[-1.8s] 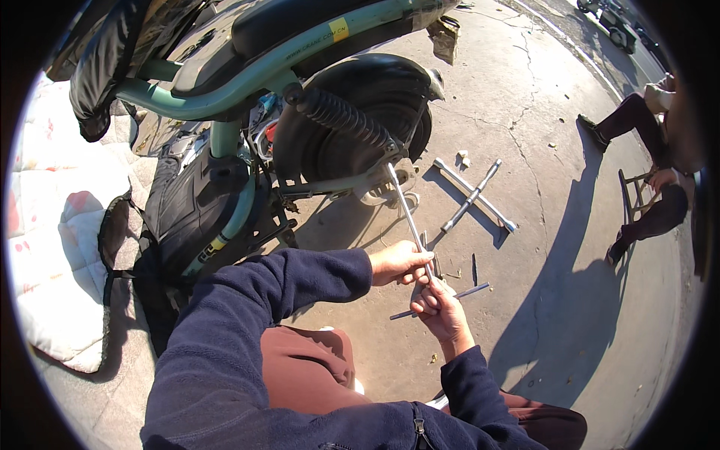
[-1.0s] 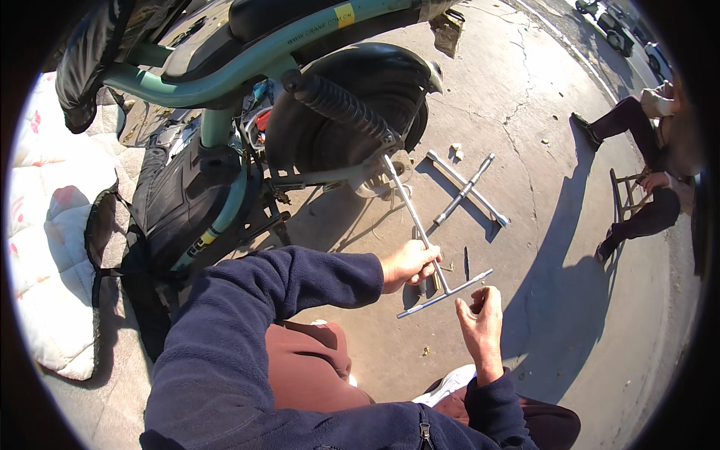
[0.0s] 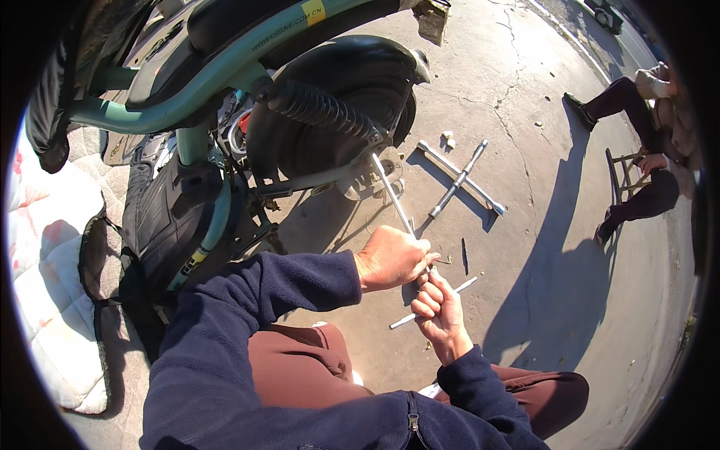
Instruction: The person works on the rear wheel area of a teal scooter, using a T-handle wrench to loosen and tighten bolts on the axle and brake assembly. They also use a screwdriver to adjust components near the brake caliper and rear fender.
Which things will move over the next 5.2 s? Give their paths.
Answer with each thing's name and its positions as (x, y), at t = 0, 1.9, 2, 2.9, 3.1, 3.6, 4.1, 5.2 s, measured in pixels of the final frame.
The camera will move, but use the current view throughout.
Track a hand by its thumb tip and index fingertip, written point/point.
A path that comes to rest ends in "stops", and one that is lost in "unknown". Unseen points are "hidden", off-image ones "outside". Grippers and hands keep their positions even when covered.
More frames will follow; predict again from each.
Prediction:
left hand: (431, 262)/(414, 259) (513, 269)/(491, 283) (512, 267)/(488, 281) (460, 309)/(441, 313) (414, 348)/(400, 330) (436, 255)/(431, 273) (439, 261)/(431, 272) (429, 245)/(424, 262)
right hand: (435, 270)/(430, 279) (443, 274)/(424, 270) (441, 272)/(422, 267) (414, 287)/(418, 275) (439, 278)/(442, 266) (466, 298)/(455, 305) (432, 297)/(432, 274) (418, 326)/(417, 292)

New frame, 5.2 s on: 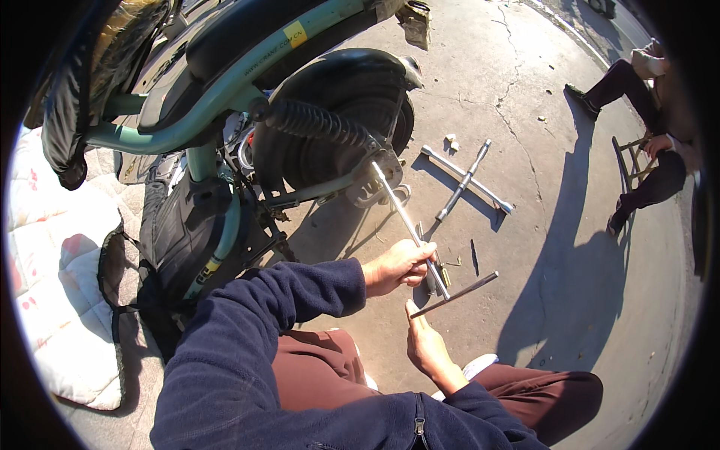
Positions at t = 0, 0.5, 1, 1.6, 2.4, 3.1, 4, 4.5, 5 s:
T-handle socket wrench: (412, 231) (416, 231) (414, 230) (416, 227) (421, 224) (421, 224) (418, 224) (421, 229) (417, 321)
slotted metal bracket: (371, 184) (371, 184) (371, 184) (371, 184) (380, 184) (379, 186) (379, 185) (379, 189) (356, 301)
left hand: (432, 246)/(429, 263) (432, 237)/(429, 255) (432, 233)/(430, 251) (429, 224)/(427, 242) (371, 187)/(382, 185) (367, 185)/(379, 184) (371, 186)/(380, 185) (371, 189)/(382, 186) (348, 299)/(357, 299)
right hand: (426, 328)/(424, 293) (423, 330)/(425, 300) (418, 337)/(407, 308) (433, 263)/(425, 265) (431, 253)/(434, 262) (427, 255)/(433, 264) (428, 251)/(432, 257) (419, 256)/(432, 259) (419, 339)/(433, 339)

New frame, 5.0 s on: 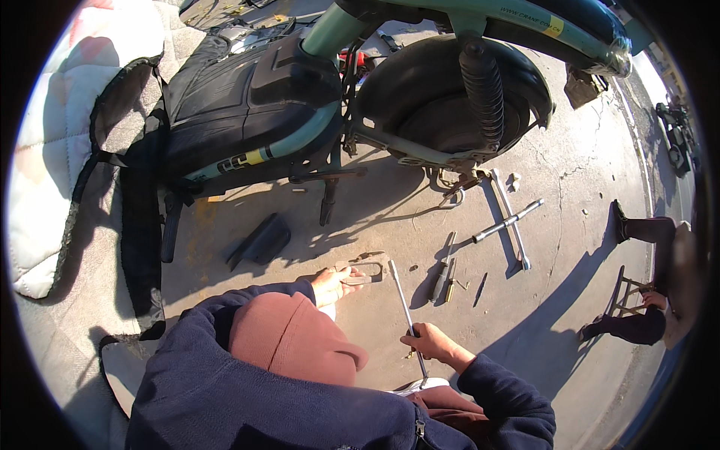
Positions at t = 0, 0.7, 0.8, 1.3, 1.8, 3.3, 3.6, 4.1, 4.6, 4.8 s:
T-handle socket wrench: (408, 321) (395, 279) (386, 279) (443, 248) (452, 243) (457, 243) (458, 242) (448, 245) (463, 241) (467, 246)
slotted metal bracket: (362, 271) (343, 260) (340, 259) (328, 252) stops
left hand: (349, 264)/(357, 268) (363, 248)/(368, 254) (385, 240)/(389, 247) (451, 204)/(449, 211) (459, 195)/(458, 205) (439, 323)/(435, 320) (443, 324)/(439, 321) (439, 309)/(434, 305) (477, 272)/(479, 284) (480, 269)/(477, 287)
right hand: (403, 339)/(413, 344) (388, 301)/(395, 305) (383, 302)/(388, 307) (437, 295)/(431, 306) (455, 285)/(442, 302) (464, 315)/(472, 309) (505, 306)/(477, 327) (445, 311)/(443, 301) (479, 301)/(484, 285) (505, 315)/(520, 296)

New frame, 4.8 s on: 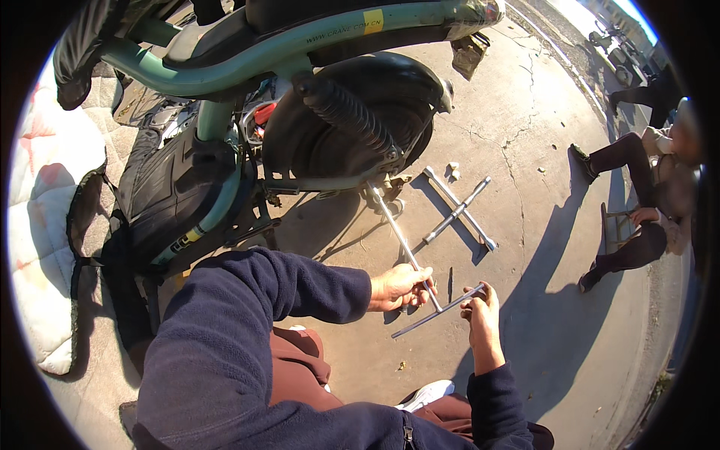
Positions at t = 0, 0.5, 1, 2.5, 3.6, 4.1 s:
T-handle socket wrench: (409, 252) (402, 251) (397, 256) (343, 312) (313, 310) (318, 316)
left hand: (429, 269)/(432, 286) (422, 259)/(423, 277) (412, 256)/(409, 267) (344, 300)/(349, 315) (311, 296)/(318, 310) (314, 302)/(321, 313)
right hand: (470, 303)/(482, 280) (387, 371)/(379, 360) (380, 382)/(374, 375) (394, 264)/(392, 265) (359, 253)/(360, 249) (350, 239)/(359, 234)

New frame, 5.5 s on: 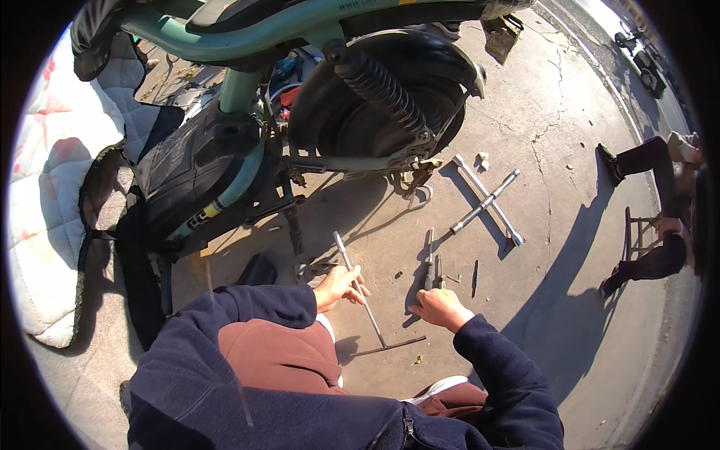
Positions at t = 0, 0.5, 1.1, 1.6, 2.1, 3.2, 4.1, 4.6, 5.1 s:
T-handle socket wrench: (359, 290) (383, 266) (381, 246) (381, 253) (385, 248) (388, 247) (388, 249) (383, 249) (382, 249)
left hand: (358, 265)/(361, 282) (375, 235)/(376, 247) (386, 228)/(374, 237) (468, 297)/(448, 312) (400, 287)/(378, 309) (411, 280)/(404, 291) (408, 272)/(402, 284) (400, 271)/(395, 282) (399, 266)/(393, 276)
right hand: (411, 314)/(423, 309) (391, 311)/(390, 303) (394, 298)/(384, 298) (397, 302)/(380, 297) (405, 312)/(410, 298) (413, 311)/(411, 291) (440, 327)/(450, 301) (438, 320)/(443, 290) (422, 326)/(433, 297)

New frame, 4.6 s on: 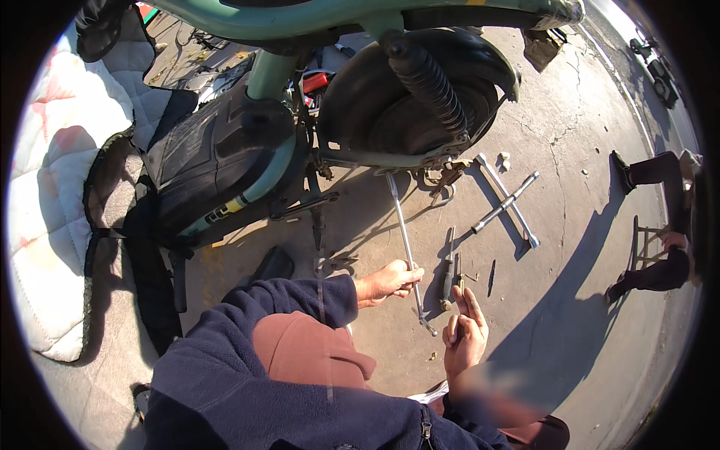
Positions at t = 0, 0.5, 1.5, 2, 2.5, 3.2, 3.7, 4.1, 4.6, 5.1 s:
left hand: (425, 271)/(419, 281) (425, 265)/(419, 275) (424, 254)/(418, 265) (432, 271)/(426, 283) (424, 288)/(415, 298) (426, 284)/(421, 294) (425, 277)/(421, 293) (427, 275)/(422, 289) (423, 265)/(418, 281) (429, 290)/(423, 297)
right hand: (461, 321)/(467, 291) (443, 326)/(455, 297) (430, 319)/(423, 307) (438, 309)/(441, 303) (401, 338)/(392, 318) (409, 303)/(403, 307) (461, 313)/(464, 294) (432, 327)/(445, 297) (425, 326)/(423, 316) (426, 315)/(414, 311)

